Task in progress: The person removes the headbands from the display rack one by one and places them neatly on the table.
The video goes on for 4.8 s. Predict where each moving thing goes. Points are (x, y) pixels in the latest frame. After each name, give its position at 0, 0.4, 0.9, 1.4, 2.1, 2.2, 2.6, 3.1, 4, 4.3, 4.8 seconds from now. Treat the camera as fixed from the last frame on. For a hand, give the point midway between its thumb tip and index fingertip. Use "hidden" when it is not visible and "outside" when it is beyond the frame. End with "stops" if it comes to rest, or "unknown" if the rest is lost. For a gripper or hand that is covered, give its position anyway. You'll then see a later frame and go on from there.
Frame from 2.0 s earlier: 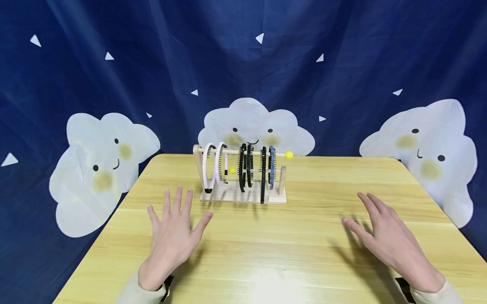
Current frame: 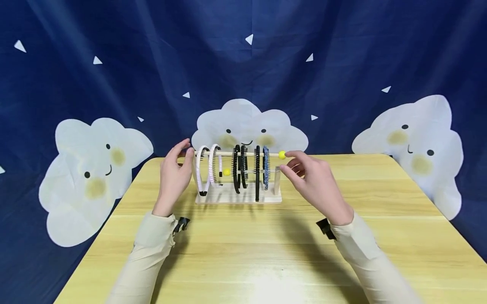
blue patterned toothed headband: (266, 167) (266, 167) (266, 167) (266, 167) (266, 168) (266, 168) (268, 167) (270, 164) (280, 155) (286, 152) (295, 147)
right hand: (282, 162) (272, 160) (266, 160) (263, 161) (263, 161) (264, 161) (268, 161) (277, 157) (297, 149) (305, 147) (317, 144)

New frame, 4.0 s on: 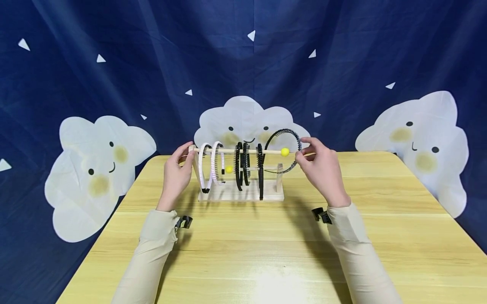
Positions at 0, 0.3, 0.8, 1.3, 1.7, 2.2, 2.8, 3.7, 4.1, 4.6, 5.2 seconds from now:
blue patterned toothed headband: (282, 152) (288, 149) (297, 144) (304, 142) (304, 148) (303, 155) (303, 163) (302, 171) stops
right hand: (299, 146) (307, 144) (320, 141) (326, 143) (325, 151) (323, 157) (321, 166) (319, 173) stops

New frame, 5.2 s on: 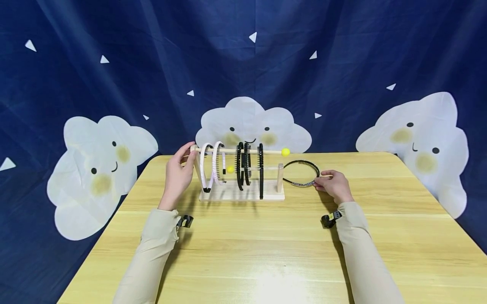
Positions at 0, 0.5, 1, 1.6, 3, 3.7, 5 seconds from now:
right hand: (317, 176) (317, 177) (318, 173) (319, 157) (286, 150) (261, 162) (259, 164)

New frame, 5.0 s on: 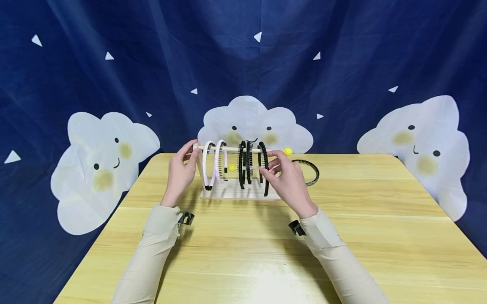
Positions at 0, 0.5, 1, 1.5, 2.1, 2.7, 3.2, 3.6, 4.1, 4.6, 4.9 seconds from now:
large black toothed headband: (264, 169) (264, 169) (269, 168) (276, 163) (282, 156) (294, 147) (308, 139) (315, 136) (327, 133) (340, 133) (347, 136)
right hand: (261, 162) (263, 162) (266, 161) (278, 156) (291, 151) (310, 144) (328, 140) (336, 137) (348, 138) (362, 141) (368, 143)

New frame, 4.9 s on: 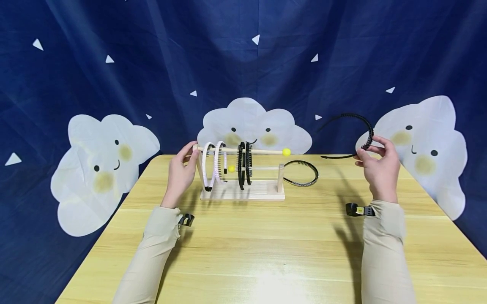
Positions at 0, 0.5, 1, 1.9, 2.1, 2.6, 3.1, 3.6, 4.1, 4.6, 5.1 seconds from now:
large black toothed headband: (345, 136) (351, 139) (352, 144) (346, 159) (344, 161) (343, 164) (341, 167) (339, 169) (338, 170) (336, 171) (334, 173)
right hand: (366, 143) (371, 148) (371, 153) (363, 168) (361, 170) (360, 174) (358, 176) (356, 177) (356, 179) (353, 178) (352, 180)

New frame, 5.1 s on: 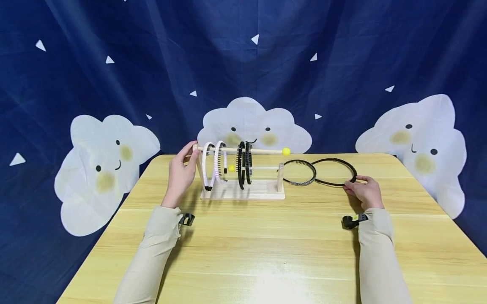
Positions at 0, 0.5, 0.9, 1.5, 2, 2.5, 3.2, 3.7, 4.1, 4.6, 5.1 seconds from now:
right hand: (352, 179) (351, 179) (350, 180) (351, 180) (351, 180) (350, 178) (349, 164) (350, 149) (347, 140) (330, 134) (297, 143)

